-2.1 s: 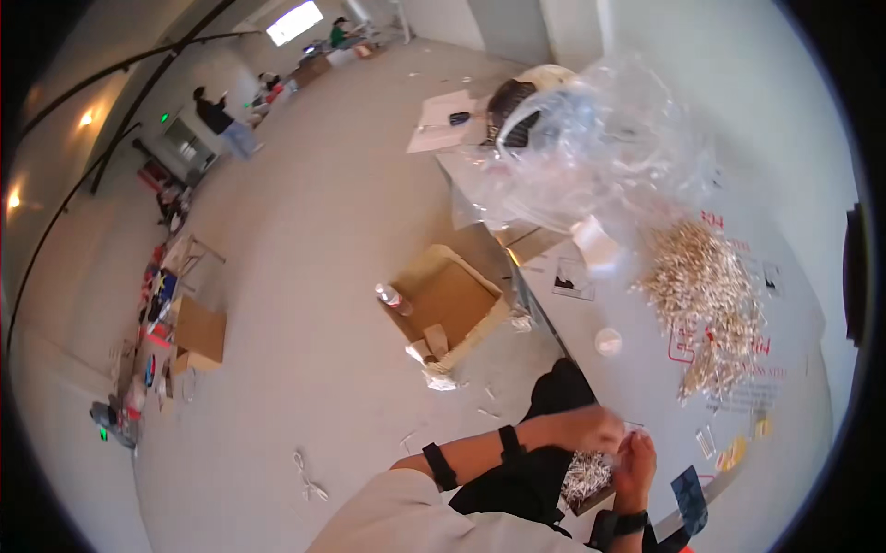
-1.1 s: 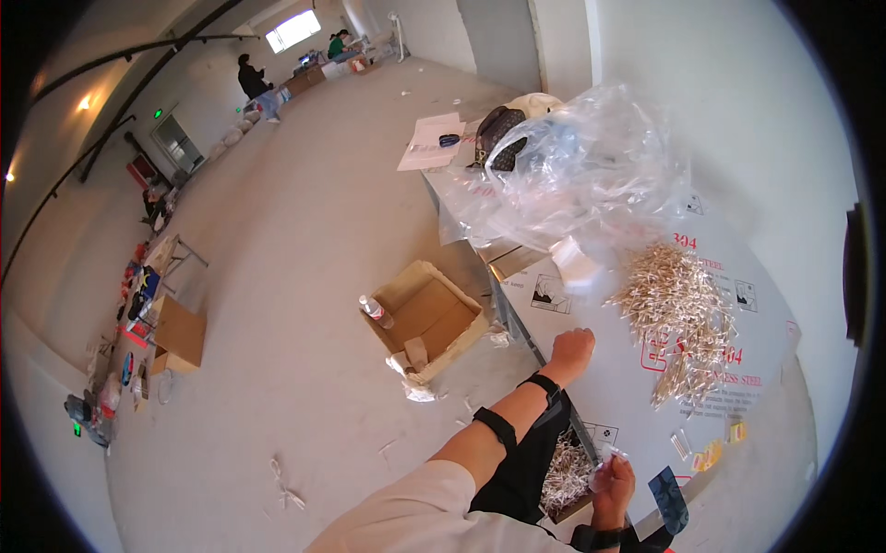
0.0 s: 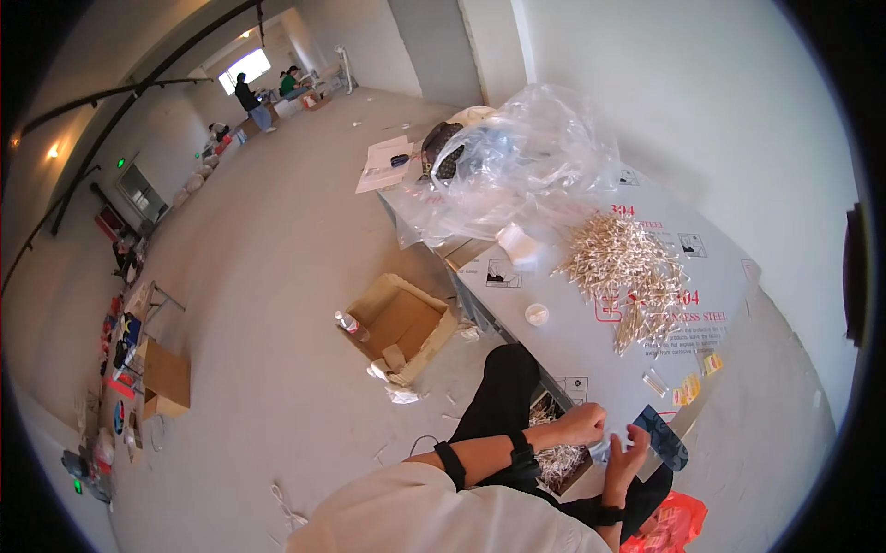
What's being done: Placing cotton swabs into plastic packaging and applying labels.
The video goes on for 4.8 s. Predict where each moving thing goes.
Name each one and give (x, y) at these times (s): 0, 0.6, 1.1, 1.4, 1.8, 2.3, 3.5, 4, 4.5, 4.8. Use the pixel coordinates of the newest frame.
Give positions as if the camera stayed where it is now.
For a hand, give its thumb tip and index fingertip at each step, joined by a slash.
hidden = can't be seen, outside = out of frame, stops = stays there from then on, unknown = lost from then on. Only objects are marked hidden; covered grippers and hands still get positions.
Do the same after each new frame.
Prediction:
small clear plastic bag: (602, 449) (614, 461) (628, 452) (636, 457) (658, 459) (690, 476) (689, 463) (674, 457) stops
left hand: (599, 435)/(593, 431) (618, 456)/(610, 452) (627, 444)/(636, 434) (630, 458)/(637, 452) (644, 452)/(648, 449) (685, 460)/(691, 457) (678, 449)/(681, 445) (662, 437)/(673, 434) (628, 368)/(631, 363) (595, 356)/(598, 351)
right hand: (618, 432)/(621, 435) (626, 449)/(620, 455) (625, 461)/(624, 468) (631, 459)/(626, 473) (637, 465)/(635, 464) (675, 472)/(674, 474) (665, 465)/(663, 468) (636, 451)/(636, 457) (640, 460)/(643, 467) (652, 406)/(661, 399)

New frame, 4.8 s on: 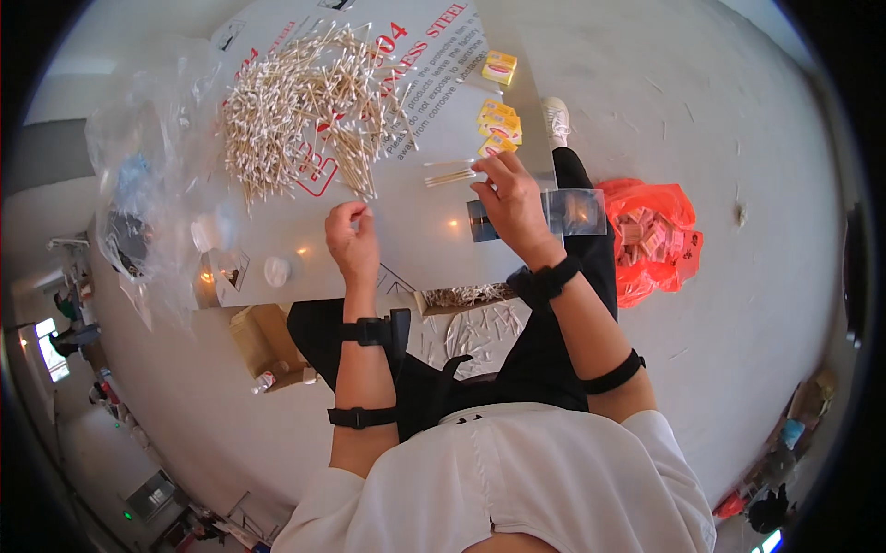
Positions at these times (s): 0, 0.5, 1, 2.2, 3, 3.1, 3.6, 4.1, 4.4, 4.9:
small bunch of a few cotton swabs: (450, 176) (439, 187) (429, 231) stops
batch of wooden cotton swabs: hidden (357, 169) (356, 161) (375, 186) stops
single cotton swab: hidden hidden hidden hidden (434, 308) (430, 303) (398, 267) (404, 278) (420, 300) hidden
left hand: (366, 212)/(361, 206) (358, 199)/(345, 194) (364, 191)/(351, 197) (354, 170)/(356, 177) (427, 317)/(418, 313) (422, 307)/(413, 303) (386, 286)/(368, 280) (392, 303)/(378, 296) (413, 315)/(403, 306) (376, 205)/(364, 209)
right hand: (478, 189)/(479, 173) (450, 192)/(449, 187) (438, 238)/(437, 230) stops

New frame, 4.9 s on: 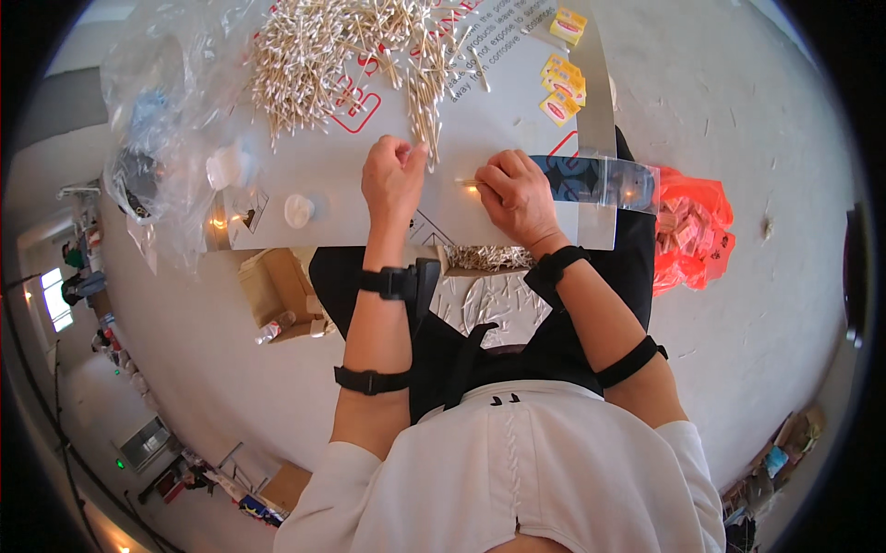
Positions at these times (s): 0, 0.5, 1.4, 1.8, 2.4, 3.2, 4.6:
batch of wooden cotton swabs: (425, 127) (425, 127) (425, 127) (420, 128) (443, 141) (435, 144) (432, 145)
left hand: (422, 148)/(407, 152) (395, 106)/(389, 109) (414, 155)/(400, 156) (421, 145)/(404, 150) (446, 105)/(443, 90) (425, 115)/(425, 94) (427, 102)/(427, 99)

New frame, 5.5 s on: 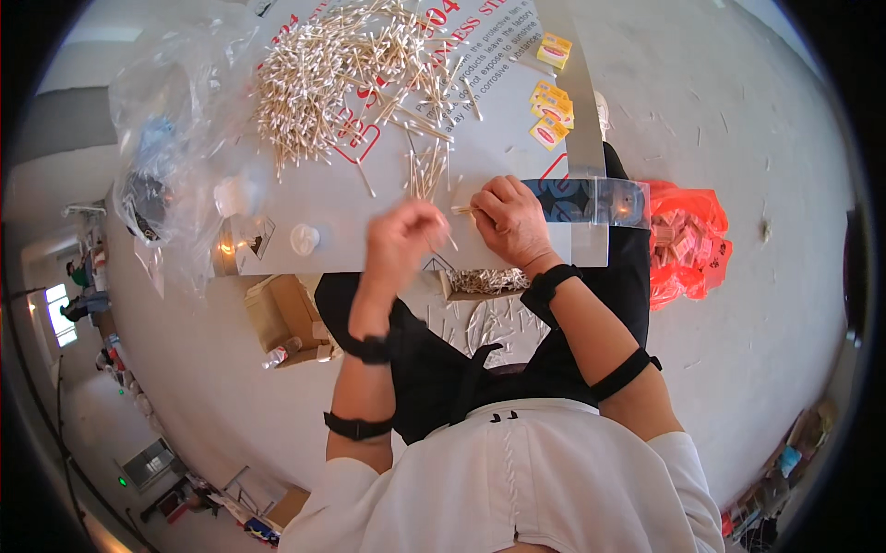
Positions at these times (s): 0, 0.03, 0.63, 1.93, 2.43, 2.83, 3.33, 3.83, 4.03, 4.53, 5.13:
batch of wooden cotton swabs: (426, 171) (426, 171) (426, 171) (461, 190) (463, 187) (466, 188) (460, 191) (467, 187) (468, 190) (470, 198) (471, 168)
single cotton swab: (447, 232) (457, 255) hidden hidden hidden hidden hidden hidden hidden hidden hidden
left hand: (435, 219)/(432, 219) (452, 247)/(449, 247) (383, 190)/(365, 187) (482, 220)/(458, 175) (455, 191)/(445, 155) (418, 206)/(419, 200) (425, 209)/(417, 202) (464, 261)/(460, 229) (493, 213)/(455, 166) (496, 218)/(463, 169) (511, 187)/(470, 132)
right hand: (481, 214)/(480, 206) (481, 214)/(481, 206) (480, 213)/(478, 207) (490, 171)/(500, 164) (483, 162)/(489, 162) (499, 163)/(502, 160) (499, 178)/(501, 163) (507, 174)/(508, 163) (503, 172)/(506, 166) (506, 153)/(506, 147) (532, 166)/(532, 163)

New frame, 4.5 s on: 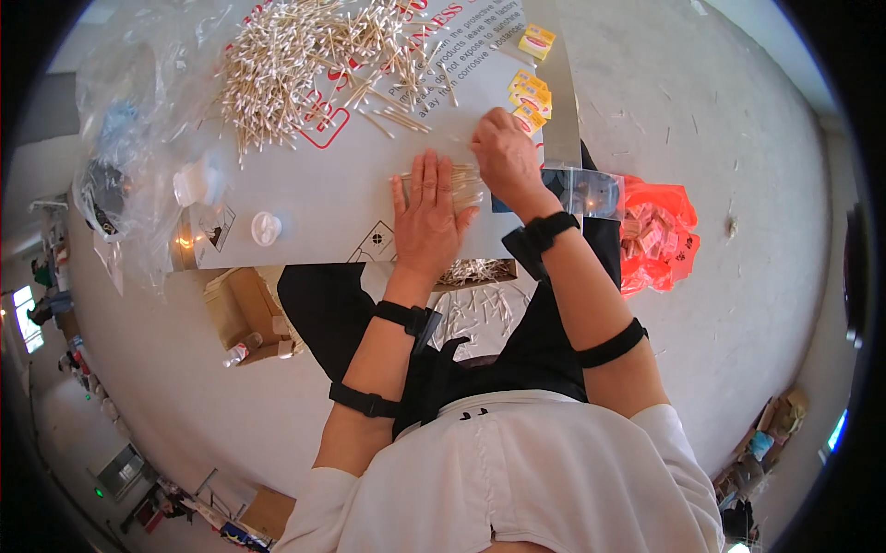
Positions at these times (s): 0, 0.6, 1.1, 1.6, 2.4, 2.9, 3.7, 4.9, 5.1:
batch of wooden cotton swabs: (446, 185) (448, 156) (459, 177) (457, 178) (464, 175) (463, 164) (469, 168) (466, 187) (469, 187)
left hand: (470, 208)/(439, 156) (487, 177)/(449, 119) (470, 182)/(427, 137) (430, 173)/(401, 143) (490, 224)/(464, 167) (470, 189)/(455, 137) (463, 154)/(442, 113) (478, 202)/(460, 154) (498, 213)/(474, 156)
right hand: (483, 142)/(485, 136) (511, 156)/(511, 153) (519, 180)/(514, 156) (503, 177)/(498, 153) (541, 157)/(523, 137) (527, 156)/(513, 134) (519, 131)/(499, 114) (509, 161)/(509, 146) (509, 181)/(505, 157)

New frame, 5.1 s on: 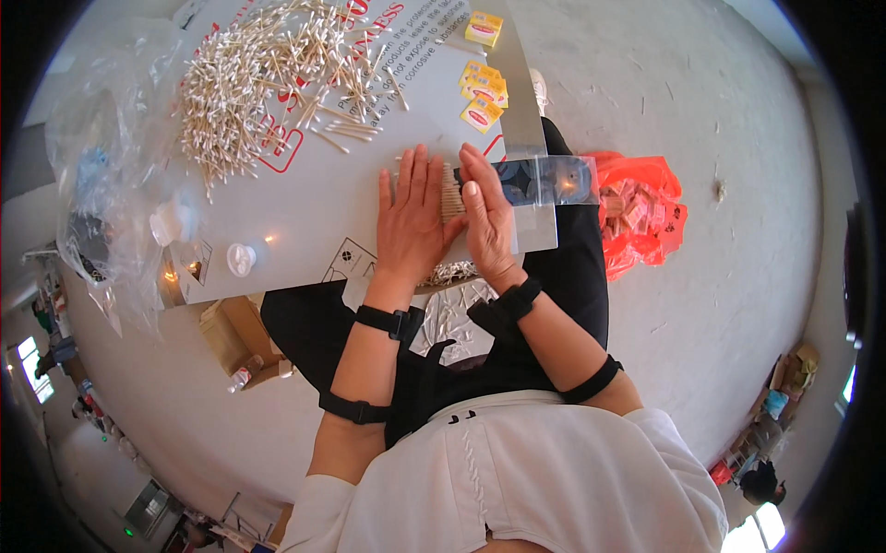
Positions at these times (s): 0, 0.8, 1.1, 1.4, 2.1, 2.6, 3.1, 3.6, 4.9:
batch of wooden cotton swabs: (432, 191) (427, 179) (430, 179) (431, 173) (428, 174) (427, 171) (427, 171) hidden (431, 172)
left hand: (466, 212)/(433, 158) (397, 175)/(378, 153) (395, 181)/(372, 148) (462, 224)/(433, 170) (388, 183)/(370, 153) (409, 209)/(397, 176) (435, 218)/(396, 182) unknown
right hand: (470, 180)/(464, 155) (465, 157)/(458, 128) (472, 154)/(460, 128) (505, 161)/(490, 141) (469, 156)/(461, 132) (475, 209)/(479, 165) (467, 200)/(476, 162) (472, 202)/(473, 189) (468, 182)/(467, 174)

